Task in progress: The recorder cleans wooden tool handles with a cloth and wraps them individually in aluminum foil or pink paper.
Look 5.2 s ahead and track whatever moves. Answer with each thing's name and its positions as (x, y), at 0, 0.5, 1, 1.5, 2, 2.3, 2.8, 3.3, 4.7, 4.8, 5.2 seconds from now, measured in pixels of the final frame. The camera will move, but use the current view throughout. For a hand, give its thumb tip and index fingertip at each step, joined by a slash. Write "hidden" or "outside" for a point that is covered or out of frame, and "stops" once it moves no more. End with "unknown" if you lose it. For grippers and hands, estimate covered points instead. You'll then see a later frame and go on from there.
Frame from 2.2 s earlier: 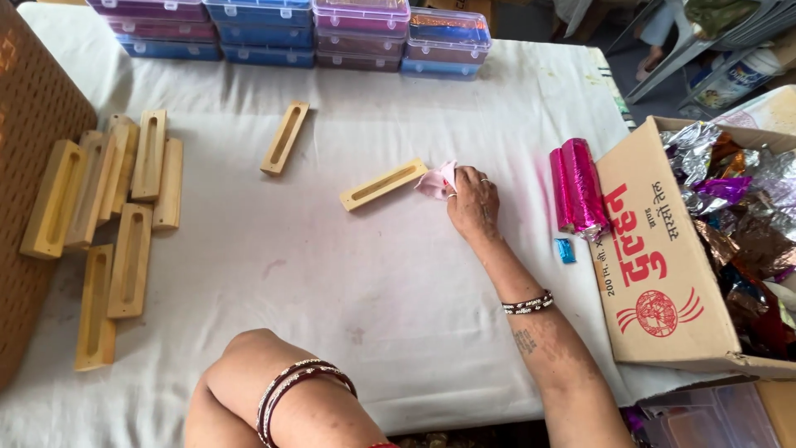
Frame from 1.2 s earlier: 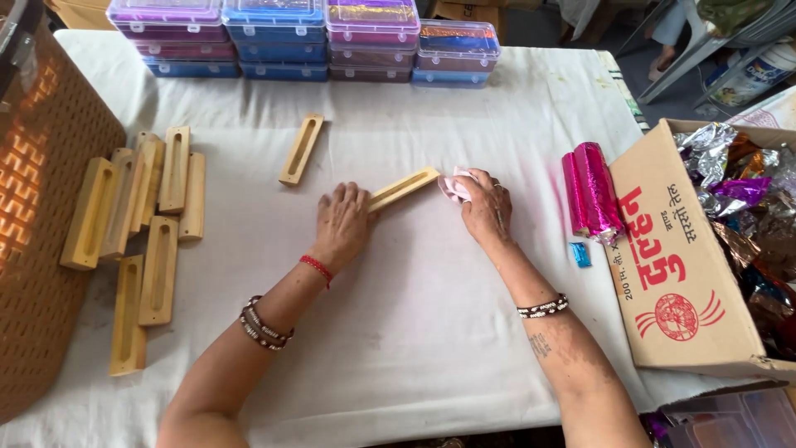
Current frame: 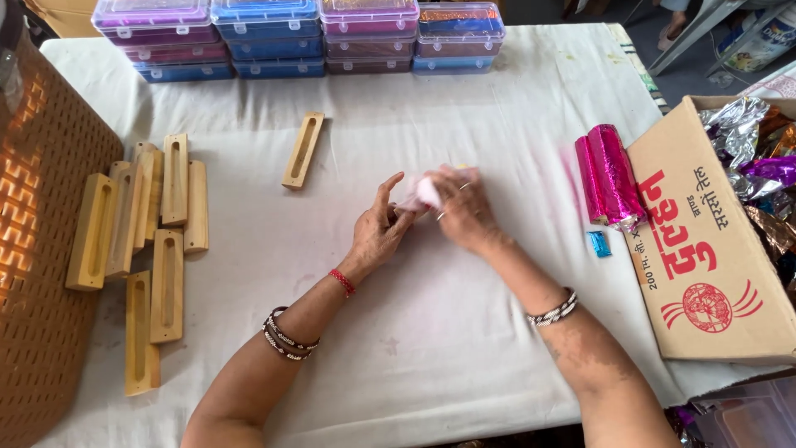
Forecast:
pale pink cloth: (425, 192) (410, 209) (466, 172) (456, 182) (439, 194) (472, 172) (463, 180) (429, 198) (433, 198) (436, 192) (446, 187)
slotted wooden handle: (433, 194) (437, 197) (429, 201) (426, 205) (422, 210) (438, 213) (433, 211) (431, 229) (421, 214) (423, 212) (431, 210)
left hand: (414, 216)/(398, 174) (414, 233)/(413, 212) (411, 221)/(413, 199) (407, 227)/(407, 210) (409, 231)/(402, 207) (405, 220)/(401, 213) (418, 240)/(408, 221) (428, 252)/(415, 222) (402, 229)/(420, 201) (397, 230)/(426, 206) (413, 227)/(420, 203)
right hand: (433, 204)/(424, 180) (419, 217)/(415, 189) (466, 181)/(463, 166) (458, 193)/(452, 173) (432, 213)/(427, 191) (477, 187)/(478, 170) (468, 193)/(473, 171) (437, 211)/(438, 187) (442, 213)/(441, 186) (441, 208)/(442, 183) (444, 199)/(449, 180)

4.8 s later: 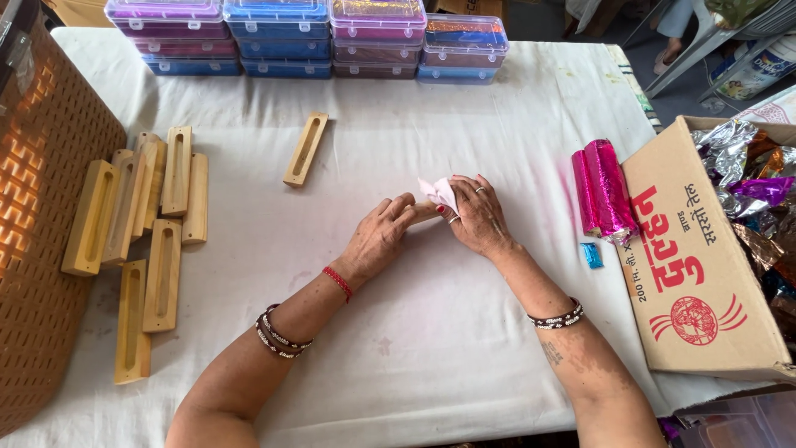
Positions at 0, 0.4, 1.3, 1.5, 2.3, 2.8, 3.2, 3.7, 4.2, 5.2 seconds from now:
pale pink cloth: (439, 193) (449, 188) (424, 200) (465, 177) (468, 171) (485, 174) (427, 190) (419, 198) (466, 171) (443, 183)
slotted wooden handle: (425, 212) (434, 211) (418, 216) (433, 203) (438, 206) (437, 195) (418, 208) (433, 195) (429, 190) (424, 207)
left hand: (400, 229)/(429, 206) (415, 226)/(423, 202) (405, 231)/(409, 217) (407, 227)/(407, 214) (410, 224)/(407, 208) (413, 231)/(410, 203) (404, 225)/(409, 206) (410, 204)/(400, 179) (410, 217)/(410, 190) (403, 223)/(407, 204)
right hand: (444, 208)/(445, 184) (447, 200)/(453, 181) (434, 215)/(425, 195) (473, 202)/(467, 172) (462, 188)/(467, 171) (485, 184)/(491, 162) (448, 208)/(435, 173) (421, 213)/(412, 189) (473, 185)/(480, 167) (448, 194)/(444, 178)

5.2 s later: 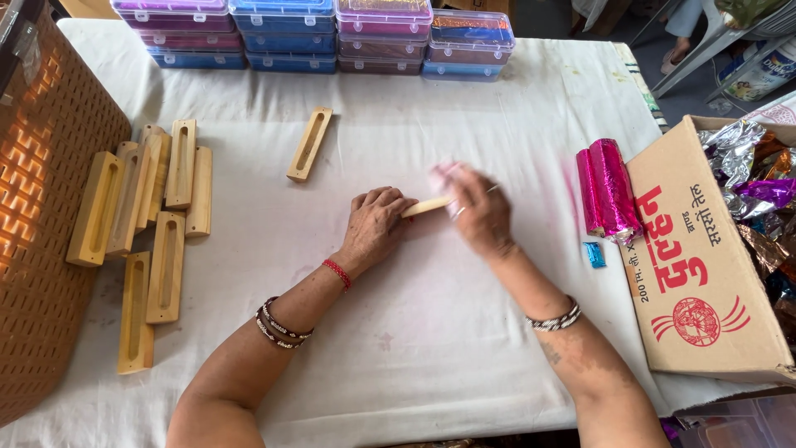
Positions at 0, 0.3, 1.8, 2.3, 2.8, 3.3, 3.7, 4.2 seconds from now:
pale pink cloth: (446, 182) (435, 189) (474, 177) (470, 184) (446, 194) (441, 195) (462, 173) (465, 179)
left hand: (406, 221)/(411, 203) (407, 220)/(408, 206) (408, 214)/(405, 176) (406, 231)/(414, 174) (402, 228)/(414, 171) (398, 230)/(414, 172) (403, 224)/(423, 199) (405, 218)/(408, 202)
right hand: (451, 192)/(448, 176) (452, 207)/(443, 187) (487, 192)/(483, 168) (477, 192)/(472, 173) (455, 203)/(441, 184) (434, 214)/(411, 196) (473, 186)/(470, 168) (478, 193)/(470, 169)

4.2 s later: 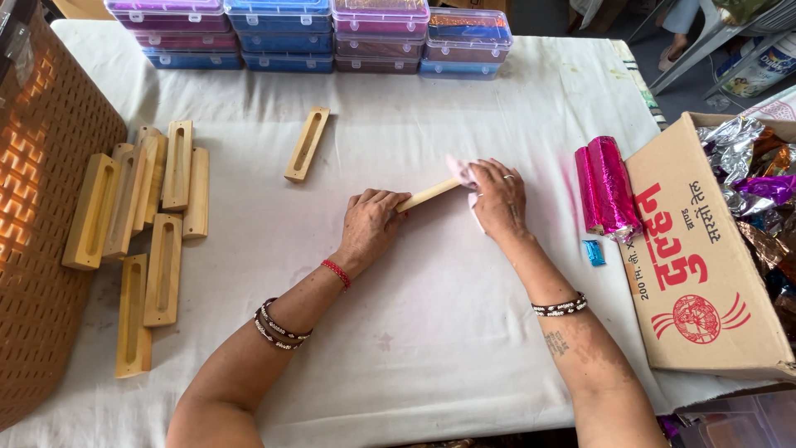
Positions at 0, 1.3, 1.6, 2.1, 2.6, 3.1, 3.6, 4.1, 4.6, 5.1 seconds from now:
pale pink cloth: (464, 177) (484, 170) (484, 170) (480, 163) (479, 163) (484, 165) (416, 192) (464, 175) (461, 174) (437, 180)
slotted wooden handle: (432, 192) (429, 197) (404, 203) (423, 201) (335, 143) (436, 206) (417, 216) (436, 206) stops
slotted wooden handle: (307, 143) (308, 141) (384, 165) (404, 171) (302, 139) (298, 148) stops
left hand: (404, 216)/(407, 200) (318, 175)/(304, 148) (361, 185)/(377, 169) (404, 224)/(402, 189) (324, 173)/(311, 165) (406, 226)/(406, 197) (406, 233)/(395, 208) (412, 234)/(397, 212) stops
right hand: (477, 191)/(468, 167) (436, 208)/(434, 177) (433, 214)/(427, 183) (478, 188)/(482, 161) (477, 187)/(481, 163) (483, 184)/(485, 169) (426, 214)/(421, 189) (471, 189)/(470, 173) (470, 190)/(467, 179) (454, 199)/(448, 188)

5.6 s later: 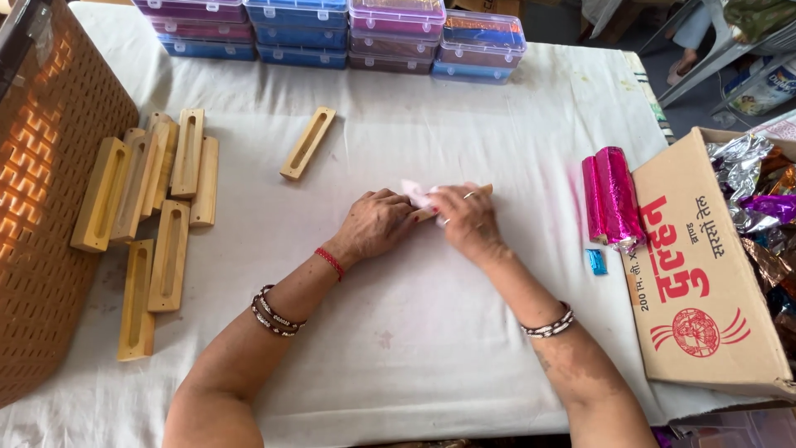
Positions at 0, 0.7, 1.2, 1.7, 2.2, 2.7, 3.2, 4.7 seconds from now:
pale pink cloth: (420, 197) (440, 187) (424, 188) (479, 168) (470, 171) (470, 174) (470, 175) (425, 187)
slotted wooden handle: (435, 209) (425, 204) (440, 197) (444, 197) (431, 194) (346, 147) (327, 144) (327, 144)
slotted wooden handle: (307, 142) (307, 142) (307, 142) (307, 142) (307, 142) (307, 143) (405, 147) (445, 185)
left hand: (415, 223)/(413, 218) (403, 198)/(408, 192) (412, 221)/(408, 211) (406, 218)/(408, 203) (395, 206)/(397, 200) (346, 171)/(333, 170) (396, 197)/(390, 165) (414, 226)/(416, 216)
right hand: (441, 209)/(434, 196) (453, 207)/(444, 183) (449, 201)/(442, 180) (487, 187)/(486, 168) (481, 190)/(474, 174) (487, 190)/(483, 176) (486, 191)/(483, 176) (446, 203)/(438, 187)

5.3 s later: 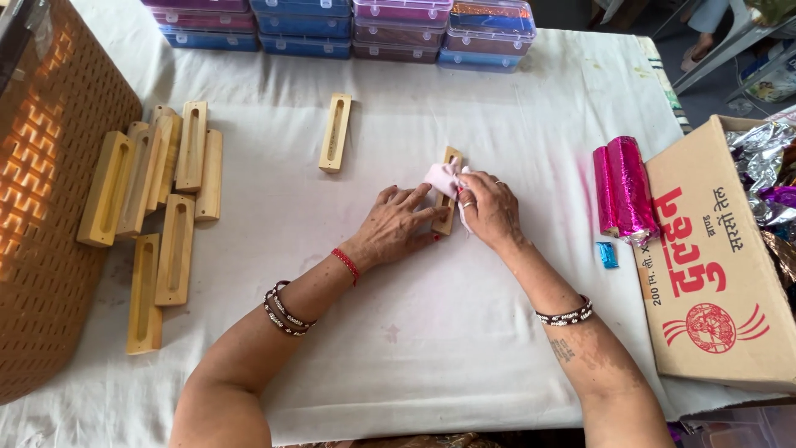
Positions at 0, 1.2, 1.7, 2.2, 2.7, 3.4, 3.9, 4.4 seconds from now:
pale pink cloth: (448, 180) (440, 181) (494, 171) (489, 177) (485, 185) (510, 172) (522, 182) (522, 182)
slotted wooden handle: (335, 132) (335, 132) (335, 132) (335, 132) (335, 132) (335, 132) (330, 133) (404, 170)
slotted wooden handle: (448, 190) (444, 205) (457, 197) (454, 199) (453, 200) (448, 191) (428, 186) (424, 204)
left hand: (436, 241)/(447, 205) (423, 223)/(424, 212) (425, 222)/(425, 209) (424, 223)/(423, 212) (426, 222)/(426, 210) (415, 209)/(414, 201) (341, 162)/(327, 136) (372, 184)/(393, 164)
right hand: (465, 192)/(463, 177) (453, 197)/(455, 197) (489, 177)/(498, 173) (493, 179)/(501, 174) (488, 183)/(496, 181) (510, 169)/(512, 157) (454, 201)/(450, 180) (460, 201)/(451, 193)

